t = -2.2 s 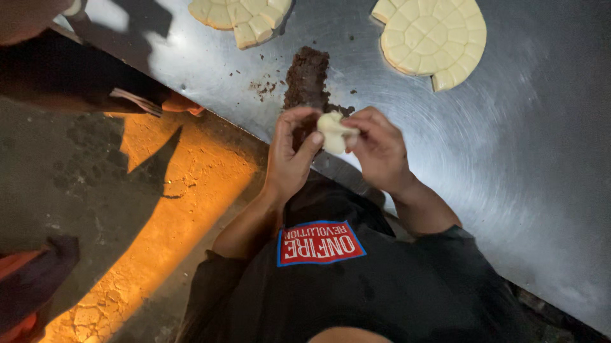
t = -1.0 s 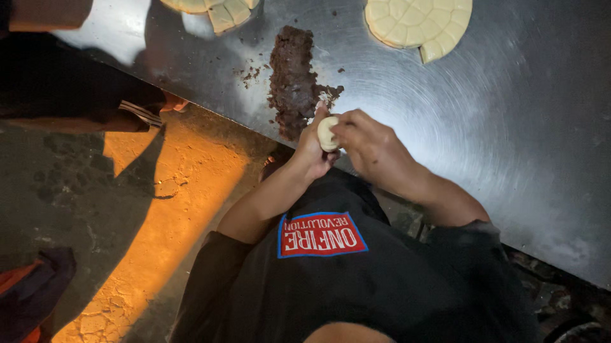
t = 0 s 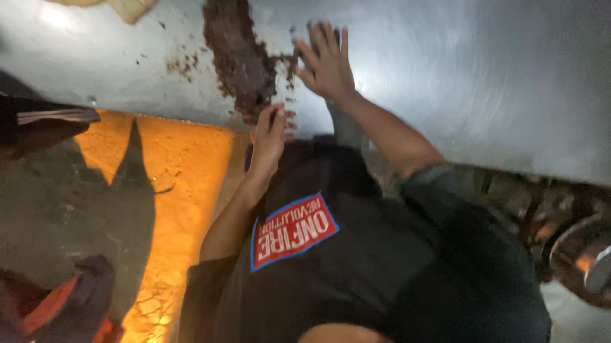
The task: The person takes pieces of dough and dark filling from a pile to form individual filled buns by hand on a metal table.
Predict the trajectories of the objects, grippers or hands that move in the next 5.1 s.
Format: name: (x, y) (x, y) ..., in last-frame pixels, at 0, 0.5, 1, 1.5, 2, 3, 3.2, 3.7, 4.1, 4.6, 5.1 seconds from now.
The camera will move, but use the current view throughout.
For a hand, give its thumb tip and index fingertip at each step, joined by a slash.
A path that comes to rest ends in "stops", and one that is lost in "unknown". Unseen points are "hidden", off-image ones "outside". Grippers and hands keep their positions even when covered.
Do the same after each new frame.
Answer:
pale dough piece: (321, 80) (315, 79) (309, 79) hidden hidden hidden hidden hidden hidden hidden hidden
pale dough piece: outside outside outside outside outside (182, 113) (202, 97) (194, 99) (190, 103) (198, 66) (202, 69)
left hand: (282, 116)/(285, 109) (270, 119)/(274, 111) (234, 98)/(239, 91) outside outside (147, 83)/(179, 106) (162, 83)/(197, 83) (172, 94)/(184, 82) (170, 102)/(181, 89) (172, 60)/(192, 39) (200, 59)/(198, 36)
right hand: (297, 69)/(301, 35) (303, 65)/(308, 33) (313, 76)/(299, 66) (310, 55)/(303, 48) (341, 86)/(338, 73) (178, 91)/(187, 89) (196, 90)/(204, 84) (228, 5)/outside outside (226, 60)/(222, 50) (245, 66)/(220, 55)

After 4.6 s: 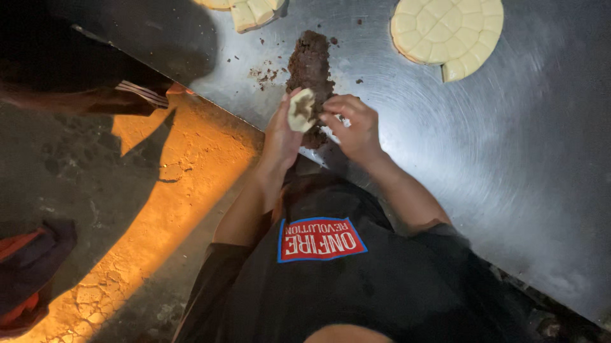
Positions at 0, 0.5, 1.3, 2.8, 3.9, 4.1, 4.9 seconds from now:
pale dough piece: (301, 111) (309, 116) (332, 133) (334, 149) (382, 147) (378, 144) (364, 134)
portion of dark filling: (304, 108) (314, 116) hidden hidden hidden hidden hidden
left hand: (283, 98)/(303, 90) (309, 109)/(313, 91) (328, 139)/(342, 121) (316, 113)/(335, 135) (330, 141)/(329, 145) (323, 144)/(324, 142) (265, 131)/(274, 122)
right hand: (326, 116)/(326, 108) (340, 127)/(327, 112) (334, 157)/(341, 142) (337, 166)/(348, 153) (388, 111)/(402, 96) (354, 117)/(368, 95) (374, 139)/(366, 125)

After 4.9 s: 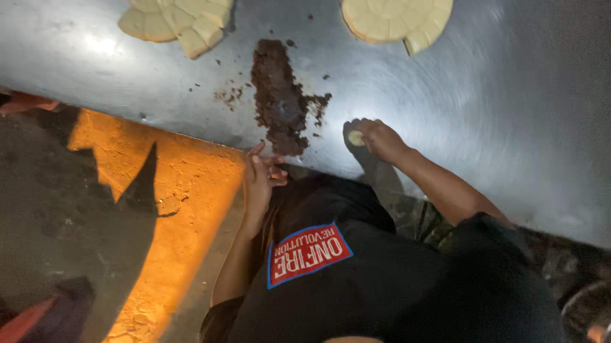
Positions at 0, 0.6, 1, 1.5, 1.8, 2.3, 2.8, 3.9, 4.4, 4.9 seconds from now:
pale dough piece: hidden outside outside (343, 79) (261, 145) (262, 161) (242, 161) (258, 127) (270, 132) (265, 132)
portion of dark filling: hidden hidden hidden hidden hidden hidden hidden (268, 122) (280, 129) hidden
left hand: (257, 156)/(265, 145) (300, 46)/(307, 52) outside (325, 88)/(324, 73) (245, 141)/(261, 131) (231, 140)/(257, 141) (229, 152)/(239, 143) (249, 113)/(262, 99) (269, 123)/(272, 105) (277, 130)/(286, 112)
right hand: (367, 141)/(357, 129) (327, 132)/(321, 123) (393, 141)/(391, 132) (349, 115)/(352, 88) (274, 149)/(279, 134) (272, 157)/(277, 150) (291, 102)/(278, 87) (279, 131)/(277, 123) (291, 112)/(288, 108) (284, 153)/(279, 150)

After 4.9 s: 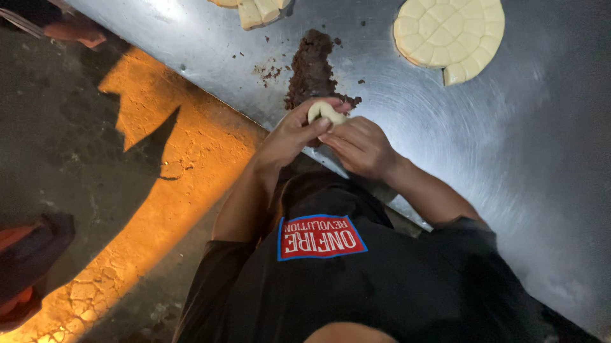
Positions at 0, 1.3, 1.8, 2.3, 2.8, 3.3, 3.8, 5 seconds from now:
pale dough piece: (326, 113) (344, 156) (354, 155) (388, 146) (389, 150) (389, 153) (390, 155) hidden
pale dough piece: (454, 74) (454, 74) (454, 74) (454, 74) (454, 74) (454, 74) (454, 74) (339, 118)
left hand: (325, 116)/(336, 101) (330, 132)/(338, 136) (339, 108)/(359, 140) (377, 132)/(381, 145) (342, 144)/(344, 147) (319, 140)/(327, 140) (294, 123)/(306, 123) (317, 101)/(325, 105)
right hand: (330, 140)/(328, 135) (352, 155)/(359, 142) (364, 166)/(366, 140) (398, 147)/(396, 141) (378, 113)/(400, 94) (369, 113)/(382, 92) (390, 153)/(386, 143) (357, 123)/(357, 110)

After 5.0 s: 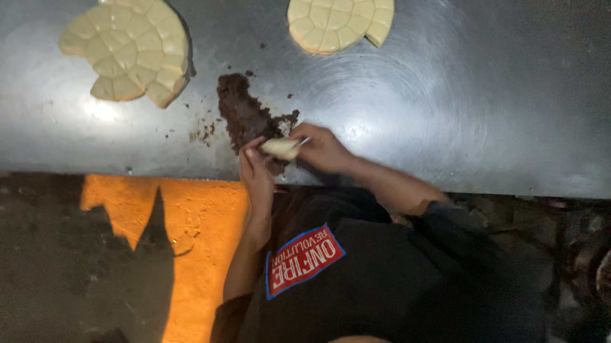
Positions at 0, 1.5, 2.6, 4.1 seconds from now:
pale dough piece: (282, 148) (216, 201) (266, 169) (263, 184)
portion of dark filling: hidden (258, 115) (277, 163) hidden
left hand: (248, 148)/(260, 145) (209, 193)/(217, 180) (269, 157)/(266, 137) (261, 172)/(258, 160)
right hand: (299, 146)/(293, 134) (273, 126)/(266, 123) (279, 149)/(270, 137) (285, 187)/(276, 165)

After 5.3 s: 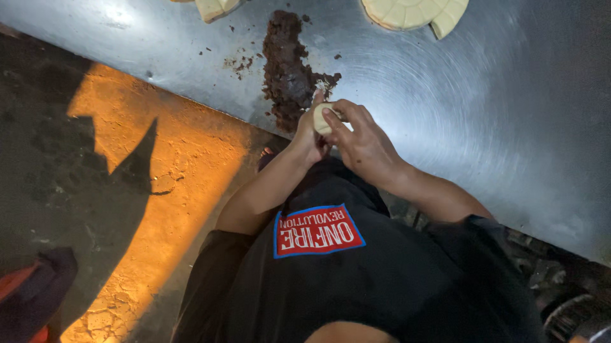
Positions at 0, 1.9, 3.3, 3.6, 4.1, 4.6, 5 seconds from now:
pale dough piece: (325, 118) outside hidden hidden hidden hidden hidden
pale dough piece: (442, 26) (442, 26) (287, 111) (295, 76) (247, 111) (239, 97) (274, 73)
portion of dark filling: hidden hidden hidden hidden hidden (283, 43) (304, 71)
left hand: (318, 91)/(339, 110) (266, 108)/(273, 102) (247, 78)/(271, 94) (267, 80)/(283, 74) (227, 119)/(239, 113) (218, 102)/(235, 93) (253, 70)/(268, 61)
right hand: (337, 135)/(329, 115) (317, 47)/(320, 12) (281, 92)/(288, 96) (299, 127)/(285, 109) (298, 58)/(283, 43) (294, 54)/(289, 51) (313, 79)/(311, 71)

